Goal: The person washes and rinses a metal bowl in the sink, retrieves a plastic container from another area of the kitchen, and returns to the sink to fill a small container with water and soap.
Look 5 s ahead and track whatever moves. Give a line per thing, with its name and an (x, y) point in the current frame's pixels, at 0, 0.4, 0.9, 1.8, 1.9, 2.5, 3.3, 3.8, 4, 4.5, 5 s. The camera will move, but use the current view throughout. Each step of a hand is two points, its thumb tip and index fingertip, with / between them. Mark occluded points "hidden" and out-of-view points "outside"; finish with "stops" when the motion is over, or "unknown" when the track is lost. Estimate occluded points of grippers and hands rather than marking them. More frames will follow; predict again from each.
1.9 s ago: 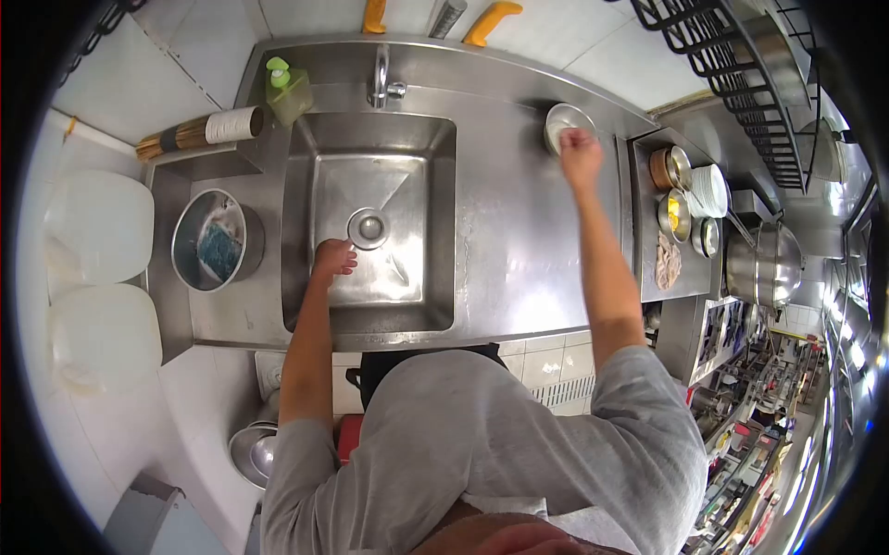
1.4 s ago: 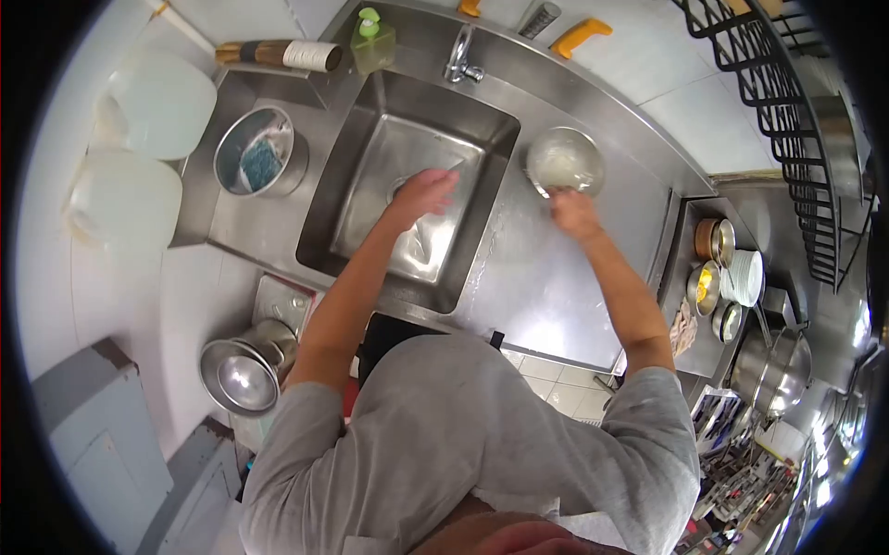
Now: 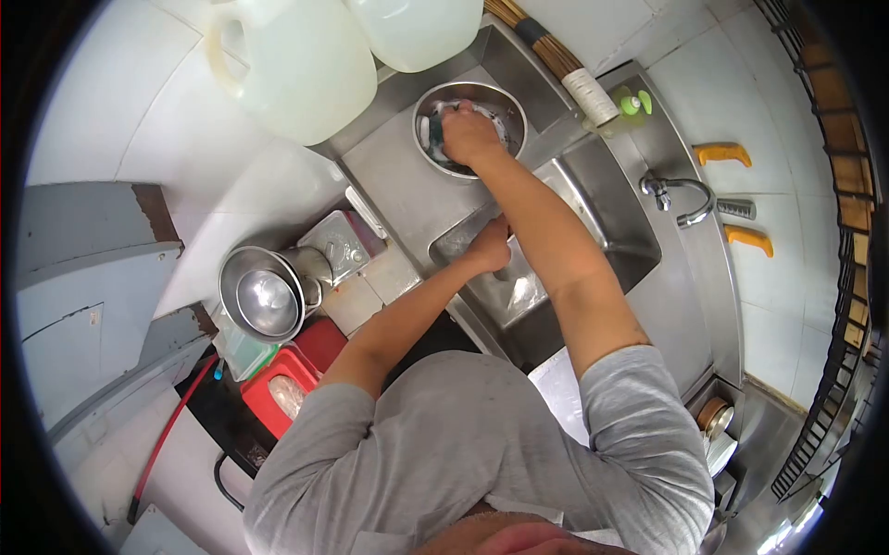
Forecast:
small steel bowl: (515, 258) (531, 240) (552, 260) (549, 258) (552, 255) (556, 241) (553, 252) (557, 251) (541, 252) (542, 268) (556, 255)
blue-green scouring pad: (438, 130) (544, 212) (553, 263) (558, 259) (526, 272) (527, 270) (530, 266) (534, 250) (530, 286) (560, 251) (604, 252)
left hand: (504, 243)/(515, 215) (506, 251)/(517, 218) (533, 273)/(544, 247) (535, 257)/(537, 231) (537, 261)/(537, 254) (543, 248)/(541, 211) (539, 240)/(538, 226) (550, 230)/(551, 234) (537, 222)/(538, 231) (544, 250)/(538, 242) (527, 217)/(545, 230)
right hand: (450, 136)/(453, 122) (548, 223)/(550, 201) (561, 284)/(559, 279) (550, 315)/(556, 281) (522, 313)/(539, 280) (535, 287)/(535, 272) (519, 297)/(549, 250) (541, 279)/(548, 267) (545, 309)/(540, 297) (571, 295)/(562, 275) (596, 259)/(601, 247)

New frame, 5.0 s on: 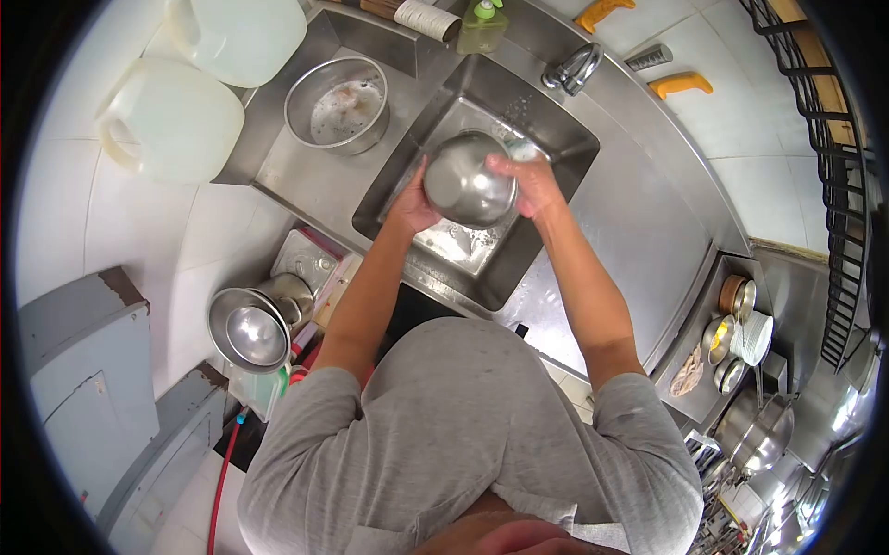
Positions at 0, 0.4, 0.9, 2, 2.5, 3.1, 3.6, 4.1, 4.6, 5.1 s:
small steel bowl: (469, 179) (472, 212) (481, 166) (439, 164) (475, 173) (475, 177) (471, 171) (481, 182) (492, 178) (500, 134)
blue-green scouring pad: (524, 157) (492, 167) (448, 184) (339, 111) stops
left hand: (423, 155)/(449, 160) (463, 153)/(474, 168) (439, 138)/(461, 141) (435, 147)/(431, 141) (489, 148)/(486, 144) (509, 141)/(516, 145) (527, 184)/(530, 209) (452, 197)/(451, 188) (487, 151)/(494, 145) (467, 96)/(471, 117)
right hand: (493, 160)/(497, 148) (471, 175)/(478, 162) (452, 206)/(449, 181) (579, 84)/(573, 81) (515, 115)/(517, 128) (523, 128)/(500, 128) (488, 123)/(488, 131) (501, 144)/(493, 145) (519, 112)/(506, 121) (508, 168)/(516, 169)

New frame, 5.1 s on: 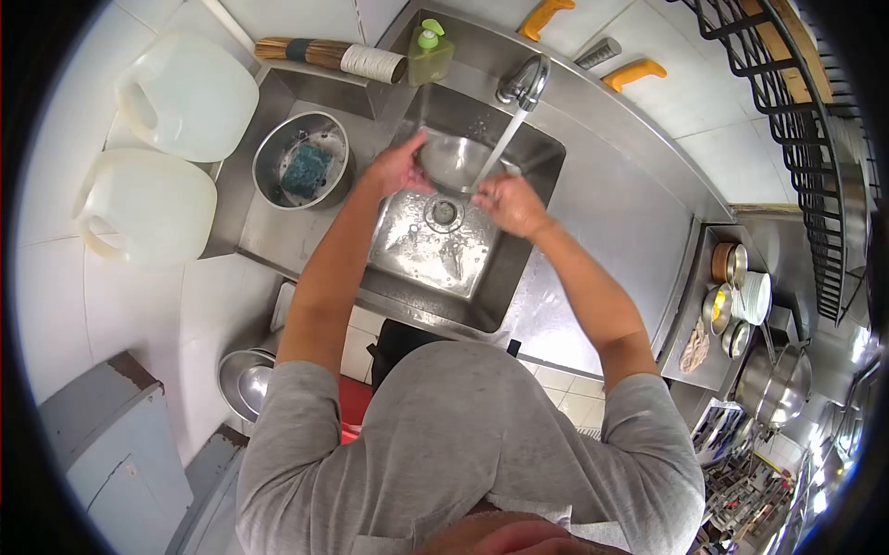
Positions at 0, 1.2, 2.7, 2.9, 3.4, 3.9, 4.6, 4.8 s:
small steel bowl: (464, 164) (449, 192) (480, 200) (488, 195) (431, 121) (478, 197) (547, 178) (646, 206)
left hand: (426, 132)/(434, 149) (428, 185)/(438, 161) (459, 185)/(460, 166) (464, 190)/(467, 177) (416, 150)/(433, 144) (453, 188)/(460, 162) (500, 141)/(507, 156) (516, 129)/(529, 155)
right hand: (477, 196)/(486, 196) (484, 179)/(488, 167) (476, 137)/(461, 140) (502, 138)/(489, 138) (519, 142)/(512, 140) (472, 127)/(457, 136) (546, 226)/(555, 228) (629, 247)/(637, 243)

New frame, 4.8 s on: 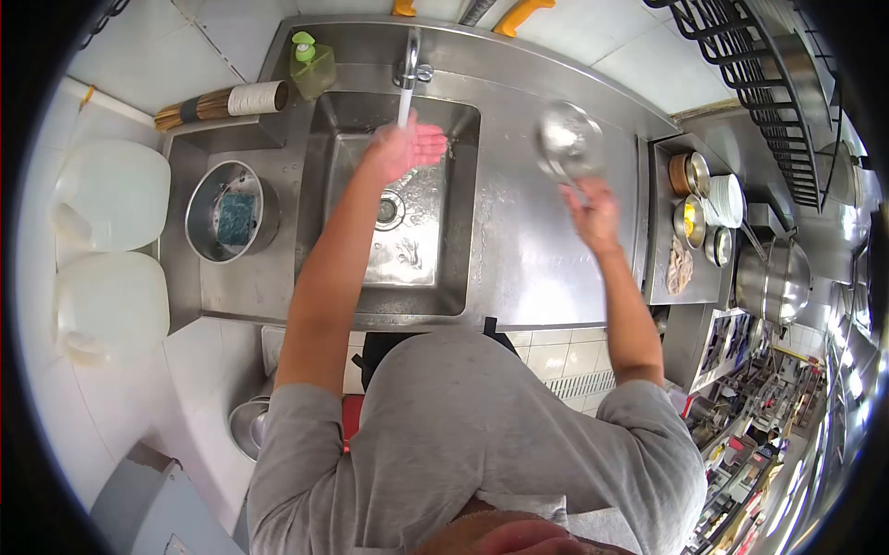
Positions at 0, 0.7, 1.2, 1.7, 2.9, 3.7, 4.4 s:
small steel bowl: (569, 142) (570, 113) (376, 164) (388, 171) (370, 174) (422, 191) (373, 133)
left hand: (413, 109)/(437, 129) (343, 163)/(343, 154) (273, 277)/(226, 283) (247, 286)/(208, 295) (335, 175)/(356, 185) (407, 164)/(401, 161) (352, 103)/(366, 117)
right hand: (567, 189)/(573, 183) (582, 148)/(579, 145) (417, 198)/(410, 193) (430, 204)/(425, 201) (380, 174)/(385, 178) (374, 133)/(375, 147) (394, 146)/(398, 140)

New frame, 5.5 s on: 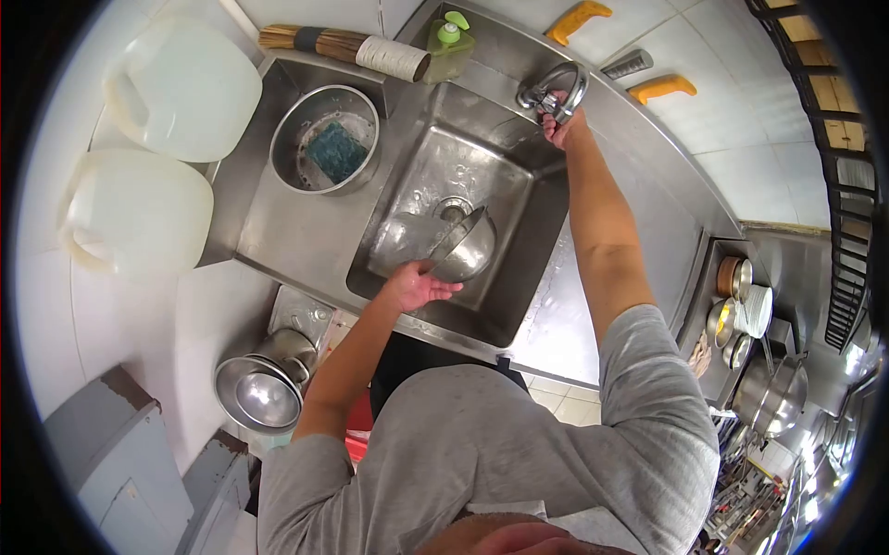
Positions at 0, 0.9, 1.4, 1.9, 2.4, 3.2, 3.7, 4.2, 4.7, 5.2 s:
small steel bowl: (463, 246) (616, 416) (632, 440) hidden hidden hidden hidden hidden hidden hidden
left hand: (431, 256)/(453, 264) (600, 395)/(601, 386) (623, 436)/(618, 438) (658, 370)/(658, 376) (722, 498)/(718, 501) (716, 544)/(716, 541) (698, 484)/(698, 480) (686, 493)/(683, 486) stops
right hand: (556, 92)/(551, 104) (634, 440)/(624, 427) (549, 509)/(546, 507) (565, 506)/(562, 502) (596, 494)/(591, 493) (622, 494)/(617, 493) (670, 476)/(668, 474) (675, 460)/(674, 457) stops

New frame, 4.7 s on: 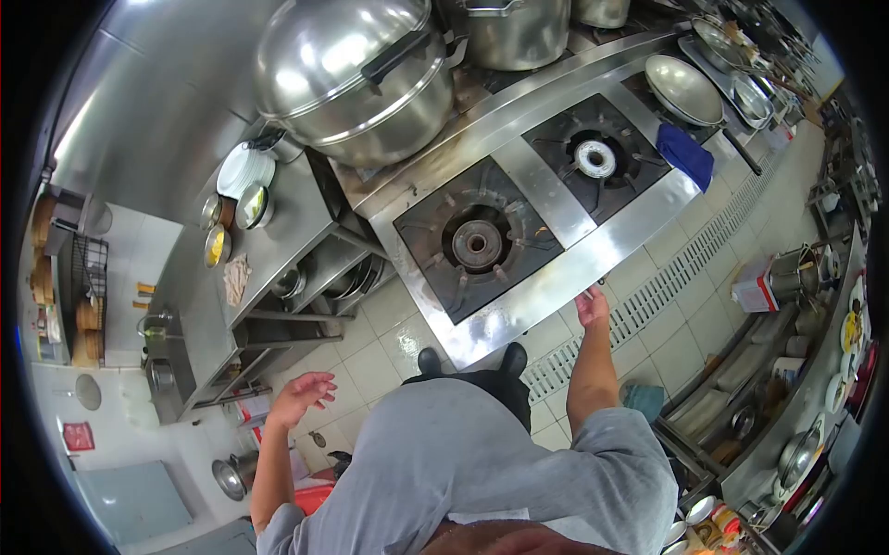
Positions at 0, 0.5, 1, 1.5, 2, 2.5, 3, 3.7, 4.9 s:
domed steel steamer lid: (338, 53) (338, 53) (338, 53) (366, 36) (402, 4) (306, 16) (172, 263) (251, 488) (301, 526)
left hand: (325, 388)/(331, 379) (320, 381)/(326, 372) (298, 349)/(307, 343) (257, 335)/(266, 327) (267, 394)/(275, 388) (285, 427)/(293, 421) (323, 510)/(329, 504) (344, 552)/(350, 546) (329, 547)/(337, 543)
right hand: (590, 282)/(584, 280) (591, 280)/(585, 280) (636, 256)/(635, 262) (260, 5)/outside outside outside (110, 310)/(111, 305) (217, 508)/(216, 505) (273, 532)/(272, 531)

